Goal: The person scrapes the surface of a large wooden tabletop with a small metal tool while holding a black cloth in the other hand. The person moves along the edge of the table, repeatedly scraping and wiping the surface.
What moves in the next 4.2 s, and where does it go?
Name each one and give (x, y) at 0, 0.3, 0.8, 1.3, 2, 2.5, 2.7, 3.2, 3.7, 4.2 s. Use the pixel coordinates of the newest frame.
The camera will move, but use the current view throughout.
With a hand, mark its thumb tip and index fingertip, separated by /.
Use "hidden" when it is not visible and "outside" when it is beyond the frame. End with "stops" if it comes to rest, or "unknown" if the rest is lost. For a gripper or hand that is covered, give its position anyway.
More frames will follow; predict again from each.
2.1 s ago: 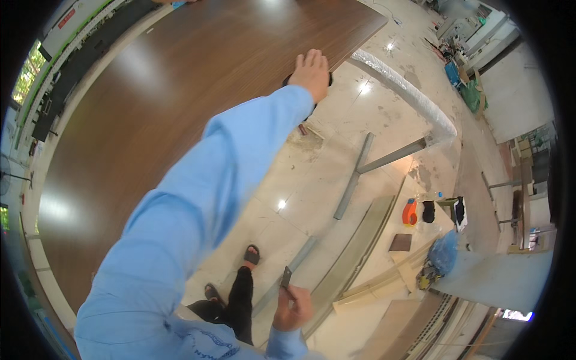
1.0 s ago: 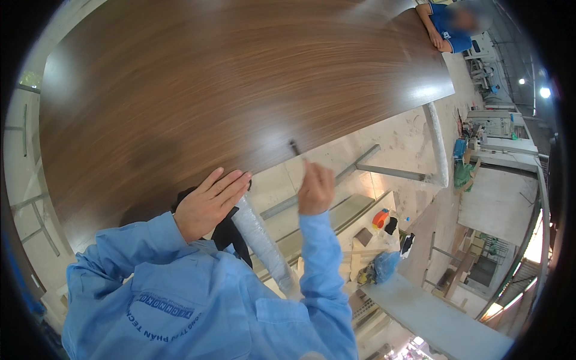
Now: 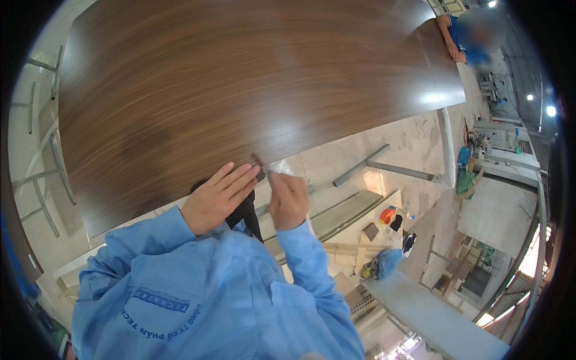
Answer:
small metal scraper blade: (263, 166) (263, 159) (209, 180) (217, 178) (260, 159) (236, 174) (177, 189) (145, 201) (131, 216) (129, 217)
black cloth: (198, 187) (172, 199) (161, 231) (136, 228) (135, 226) (105, 248) (82, 226) (111, 238) stops
left hand: (237, 198)/(254, 179) (200, 210)/(222, 190) (156, 228)/(170, 207) (134, 219)/(136, 197) (139, 213)/(139, 198) (102, 227)/(98, 216) (71, 199)/(68, 188) (109, 221)/(114, 202) (112, 226)/(113, 208) (110, 222)/(110, 207)
right hand: (283, 179)/(280, 170) (272, 180)/(269, 170) (221, 198)/(214, 192) (237, 188)/(235, 186) (252, 174)/(255, 166) (231, 190)/(230, 184) (185, 209)/(181, 201) (157, 222)/(151, 214) (140, 230)/(134, 229) (137, 231)/(132, 228)

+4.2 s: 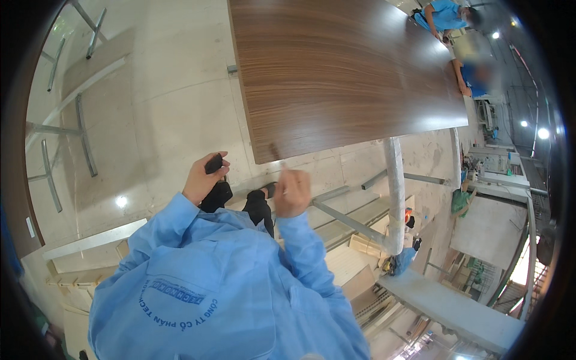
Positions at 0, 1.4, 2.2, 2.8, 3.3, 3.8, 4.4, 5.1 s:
small metal scraper blade: (279, 158) hidden (275, 157) (321, 140) (343, 140) (325, 145) (297, 152) (345, 132)
black cloth: (216, 189) (214, 184) (234, 183) (233, 183) (229, 161) (259, 156) (255, 156) (253, 152)
left hand: (227, 169)/(226, 154) (228, 171)/(230, 156) (252, 161)/(248, 152) (251, 160)/(248, 151) (244, 166)/(232, 163) (268, 159)/(274, 146) (263, 156)/(272, 145) (263, 154)/(271, 139)
right hand: (283, 175)/(282, 170) (264, 176)/(264, 173) (283, 160)/(285, 159) (312, 153)/(315, 150) (333, 153)/(336, 151) (323, 149)/(328, 147) (299, 150)/(305, 150) (337, 140)/(343, 140)

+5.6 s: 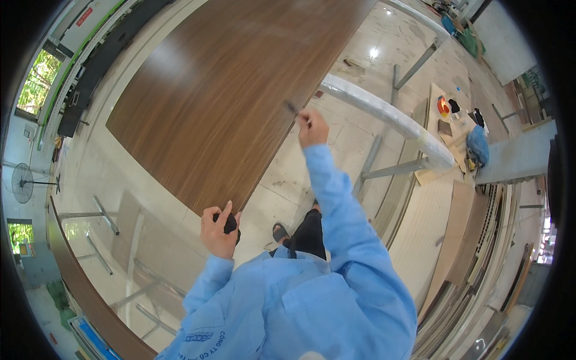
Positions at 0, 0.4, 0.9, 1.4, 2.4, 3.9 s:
small metal scraper blade: (293, 110) (263, 164) (267, 153) (286, 128) hidden (341, 175)
black cloth: (229, 224) (230, 225) (231, 223) (232, 222) (233, 221) (220, 207)
left hand: (239, 216)/(230, 203) (239, 217)/(230, 204) (241, 216)/(231, 204) (242, 215)/(233, 203) (241, 215)/(233, 208) (250, 185)/(257, 156)
right hand: (299, 119)/(300, 116) (276, 166)/(273, 162) (278, 152)/(279, 151) (300, 138)/(296, 135) (268, 171)/(269, 168) (340, 186)/(342, 185)

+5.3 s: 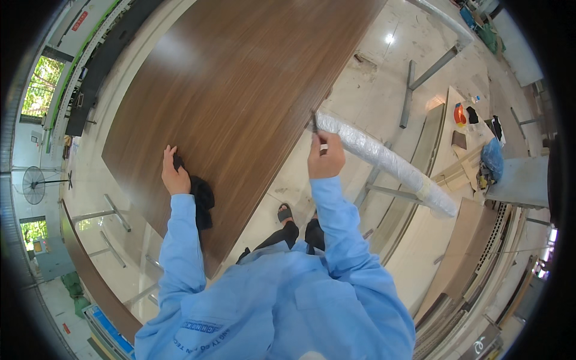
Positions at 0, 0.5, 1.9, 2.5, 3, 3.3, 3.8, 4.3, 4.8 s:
small metal scraper blade: (315, 123) (317, 116) (321, 112) (335, 75) (336, 78) (307, 122) (343, 76) (354, 59) (357, 45)
black cloth: (201, 198) (203, 188) (276, 175) (280, 130) (288, 146) (281, 155) (281, 155) (287, 147) (294, 137)
left hand: (176, 165)/(174, 147) (179, 153)/(180, 136) (278, 180)/(270, 142) (286, 128)/(280, 103) (296, 147)/(285, 113) (288, 158)/(275, 122) (289, 157)/(276, 121) (295, 147)/(281, 115) (300, 135)/(288, 106)
right hand: (320, 129)/(322, 128) (315, 135)/(316, 133) (330, 115)/(330, 111) (336, 85)/(339, 81) (340, 89)/(341, 86) (315, 122)/(314, 120) (346, 84)/(346, 84) (353, 69)/(354, 67) (357, 55)/(359, 53)

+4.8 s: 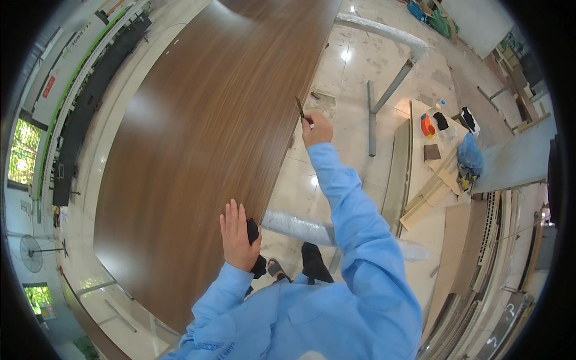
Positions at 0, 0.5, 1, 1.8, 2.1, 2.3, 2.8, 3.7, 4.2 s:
small metal scraper blade: (301, 110) (304, 102) (308, 85) (320, 67) (323, 49) (325, 59) (337, 84) (358, 137) (363, 153)
black cloth: (253, 234) (256, 218) (255, 215) (251, 222) (249, 224) (250, 224) (264, 190) (293, 65) (281, 102)
left hand: (258, 229)/(240, 206) (261, 213)/(243, 189) (259, 210)/(242, 185) (257, 221)/(238, 196) (256, 220)/(234, 199) (258, 220)/(237, 198) (267, 193)/(250, 162) (298, 40)/(312, 25) (289, 74)/(289, 51)
right hand: (302, 121)/(305, 118) (304, 110)/(305, 108) (311, 93)/(311, 90) (322, 73)/(322, 71) (323, 53)/(323, 50) (328, 64)/(328, 62) (320, 93)/(319, 90) (361, 145)/(362, 142) (364, 166)/(366, 162)

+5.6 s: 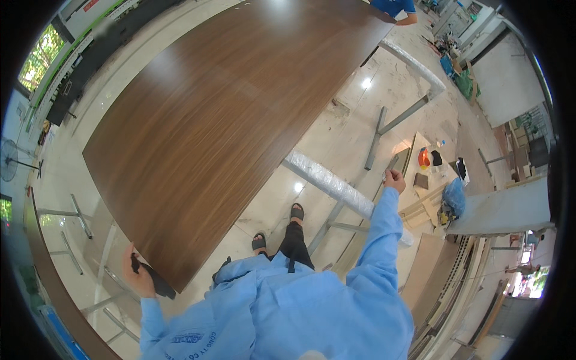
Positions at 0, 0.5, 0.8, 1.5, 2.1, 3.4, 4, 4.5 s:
small metal scraper blade: (392, 164) (386, 167) (370, 169) (365, 156) (364, 158) (349, 88) (333, 93) (334, 93)
black cloth: (157, 281) (217, 178) (249, 143) (259, 113) (263, 114) (242, 178) (245, 190) (245, 189)
left hand: (142, 268)/(139, 243) (270, 161)/(270, 141) (297, 131)/(302, 110) (292, 108)/(302, 95) (287, 113)/(305, 99) (274, 171)/(288, 155) (275, 182)/(286, 160) (272, 183)/(285, 160)
right hand: (386, 169)/(389, 170) (379, 173)/(382, 173) (368, 174)/(371, 173) (360, 163)/(362, 162) (358, 164)/(360, 163) (354, 96)/(354, 93) (340, 106)/(337, 98) (340, 107)/(338, 100)

